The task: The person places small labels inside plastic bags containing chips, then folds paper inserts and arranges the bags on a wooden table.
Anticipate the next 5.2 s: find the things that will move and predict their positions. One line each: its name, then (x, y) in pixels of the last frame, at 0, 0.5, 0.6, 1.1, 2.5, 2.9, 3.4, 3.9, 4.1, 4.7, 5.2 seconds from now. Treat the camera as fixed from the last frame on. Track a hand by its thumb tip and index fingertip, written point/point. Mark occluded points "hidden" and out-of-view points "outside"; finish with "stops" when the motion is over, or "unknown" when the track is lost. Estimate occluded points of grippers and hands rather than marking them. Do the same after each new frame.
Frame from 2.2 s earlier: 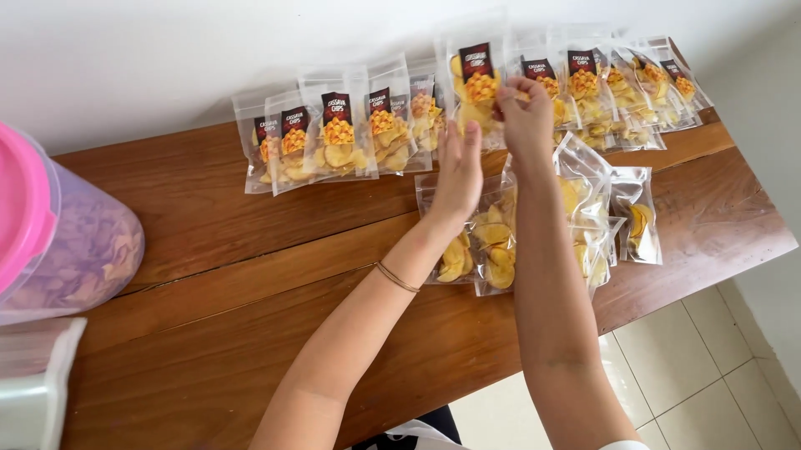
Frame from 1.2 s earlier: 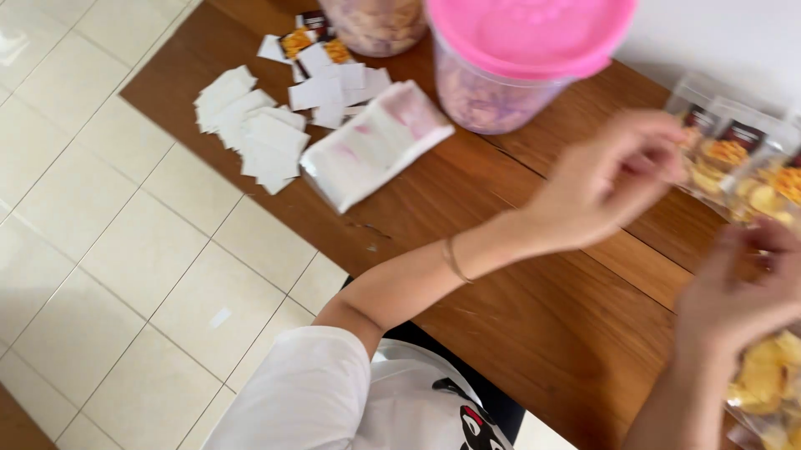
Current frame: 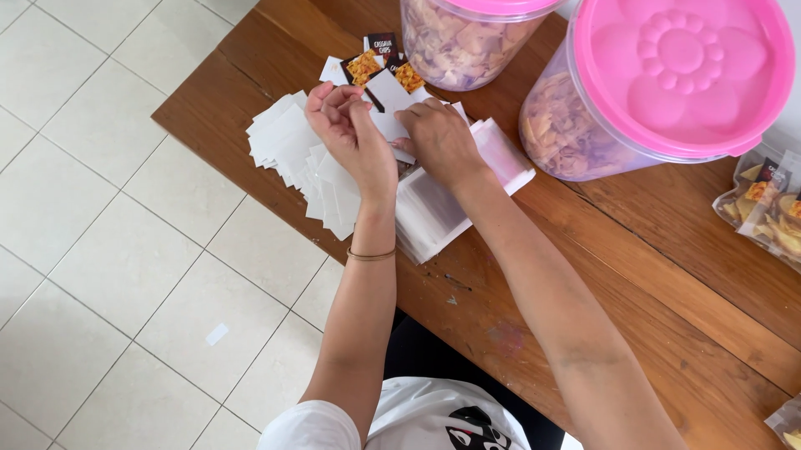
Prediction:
cassava chips sticker label: hidden (416, 116) (420, 114) (632, 215) (707, 289) (705, 297) (716, 292) (732, 298) (708, 321) (706, 324) (704, 332)
left hand: (354, 103)/(329, 87) (351, 105)/(334, 88) (352, 105)/(334, 90) (602, 181)/(596, 153) (734, 310)/(696, 253) (739, 324)/(702, 218) (754, 334)/(734, 206) (752, 306)/(778, 262) (745, 347)/(751, 321) (780, 341)/(755, 343) (780, 368)/(762, 364)
right hand: (401, 144)/(402, 125) (409, 126)/(437, 133) (412, 120)/(445, 138) (630, 222)/(624, 231) (722, 318)/(720, 310) (731, 328)/(716, 318) (730, 329)/(715, 325) (737, 323)/(730, 327) (727, 323)/(719, 324) (733, 331)/(719, 326) (719, 346)/(711, 343)

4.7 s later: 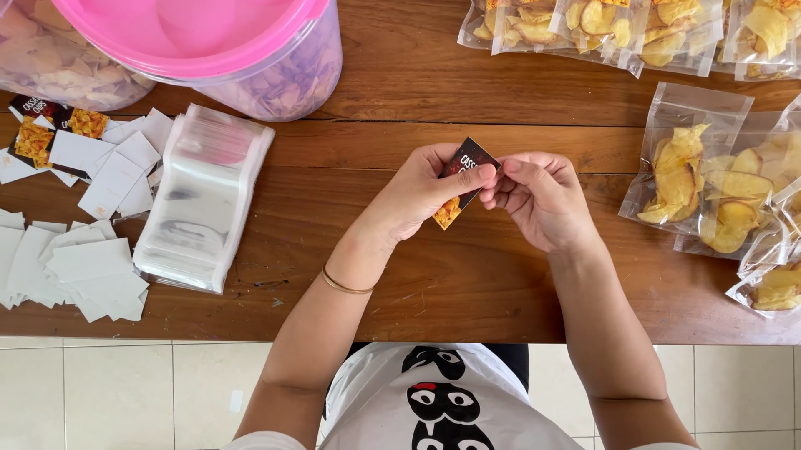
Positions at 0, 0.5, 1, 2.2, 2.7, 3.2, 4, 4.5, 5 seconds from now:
cassava chips sticker label: (463, 183) (460, 195) (458, 196) (456, 197) (457, 200) (459, 204) (488, 149) (507, 152) (486, 125)
left hand: (500, 168)/(495, 180) (506, 198)/(499, 201) (501, 210)/(486, 205) (497, 207)/(483, 199) (499, 213)/(486, 204) (507, 223)/(494, 216) (510, 171)/(486, 126) (489, 163)/(500, 156) (456, 131)/(456, 129)
right hand: (508, 165)/(493, 169) (498, 191)/(490, 192) (493, 199)/(490, 197) (492, 201)/(494, 201) (489, 199)/(489, 200) (496, 212)/(491, 210) (528, 159)/(530, 164) (503, 163)/(504, 170) (562, 146)/(553, 142)

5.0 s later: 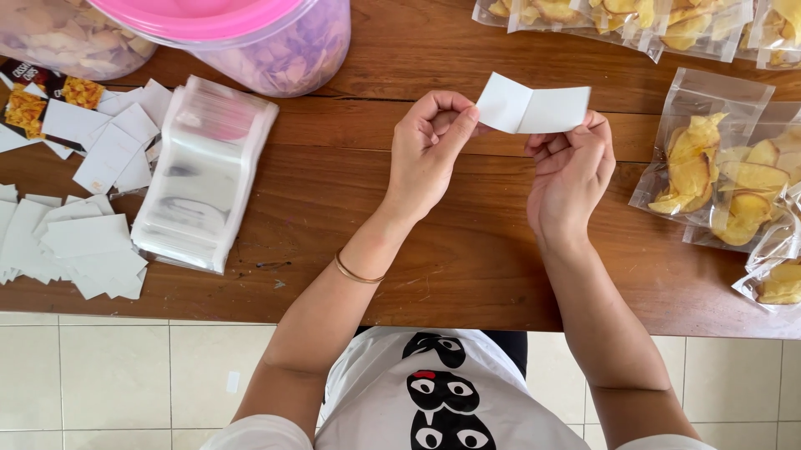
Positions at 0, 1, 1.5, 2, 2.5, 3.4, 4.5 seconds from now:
clear bag of chips: (695, 150) (695, 150) (695, 150) (695, 150) (695, 150) (656, 189) (490, 101)
cassava chips sticker label: (503, 104) (475, 92) (468, 54) (512, 104) (782, 250) (776, 238) (489, 146)
white sticker backing paper: (556, 110) (54, 213) (113, 212) stops
left hand: (472, 109)/(472, 107) (437, 82)/(439, 69) (457, 70)/(460, 59) (492, 118)/(501, 118) (689, 146)/(636, 109) (702, 182)/(640, 154) (451, 98)/(473, 52)
right hand: (579, 129)/(571, 125) (49, 257)/(63, 256) (160, 228)/(141, 217) (525, 121)/(531, 115) outside/(791, 266) outside/(787, 260) (510, 130)/(515, 149)

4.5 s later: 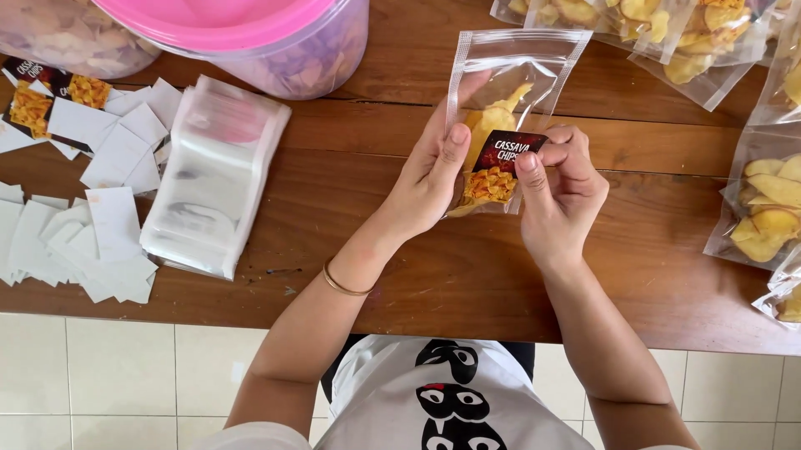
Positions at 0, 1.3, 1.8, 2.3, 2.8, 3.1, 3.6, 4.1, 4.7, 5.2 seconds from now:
clear bag of chips: (504, 125) (509, 130) (509, 131) (507, 130) (533, 152) (507, 137) (517, 141) (523, 149) (526, 149) (507, 138)
cassava chips sticker label: (501, 167) (505, 167) (506, 171) (510, 166) (520, 181) (496, 166) (506, 172) (503, 179) (508, 175) (503, 160)
left hand: (464, 126)/(488, 72) (477, 146)/(491, 85) (478, 149)/(492, 89) (514, 176)/(495, 92) (533, 203)/(527, 111) (486, 136)/(504, 95) (498, 148)/(512, 104) (502, 156)/(512, 118) (509, 221)/(511, 112) (492, 147)/(491, 84)
right hand: (524, 153)/(528, 171) (518, 154)/(529, 170) (513, 152)/(532, 166) (514, 145)/(535, 136) (538, 135)/(578, 150) (508, 153)/(552, 129) (514, 154)/(564, 112) (520, 142)/(569, 133) (511, 142)/(563, 138) (556, 118)/(573, 103)

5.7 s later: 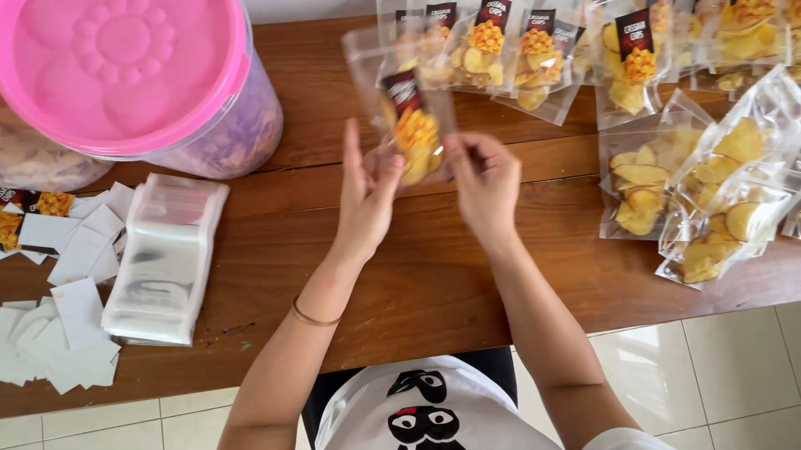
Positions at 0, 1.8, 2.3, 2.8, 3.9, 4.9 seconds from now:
cassava chips sticker label: (78, 256) (78, 256) (78, 256) (78, 256) (78, 256) (47, 239)
left hand: (393, 155)/(359, 119) (358, 184)/(355, 164) (359, 183)/(349, 162) (300, 188)/(256, 157) (56, 275)/(20, 267) (48, 274)/(2, 269)

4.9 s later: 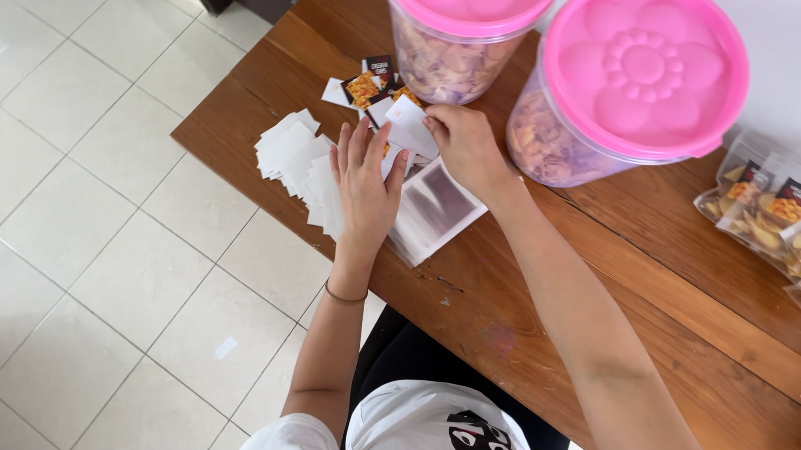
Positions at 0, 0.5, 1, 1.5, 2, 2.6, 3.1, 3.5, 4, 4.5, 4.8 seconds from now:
cassava chips sticker label: (412, 126) (713, 258) (719, 299) (672, 297) (694, 302) (662, 296) (676, 280) (708, 287) (699, 293) (617, 301) (598, 299)
left hand: (406, 152)/(387, 126) (702, 280)/(703, 224) outside (701, 304)/(689, 283) (686, 271)/(716, 282) (678, 305)/(685, 295) (690, 292)/(679, 291) (706, 301)/(700, 299) (702, 306)/(705, 311) (612, 256)/(652, 239) (612, 251)/(642, 240)
right hand: (426, 121)/(423, 127) (735, 269)/(728, 267) (738, 316)/(729, 318) (672, 316)/(675, 318) (720, 316)/(715, 318) (687, 304)/(692, 301) (681, 307)/(684, 300) (696, 307)/(696, 306) (721, 314)/(718, 314) (622, 304)/(641, 283) (588, 309)/(614, 276)

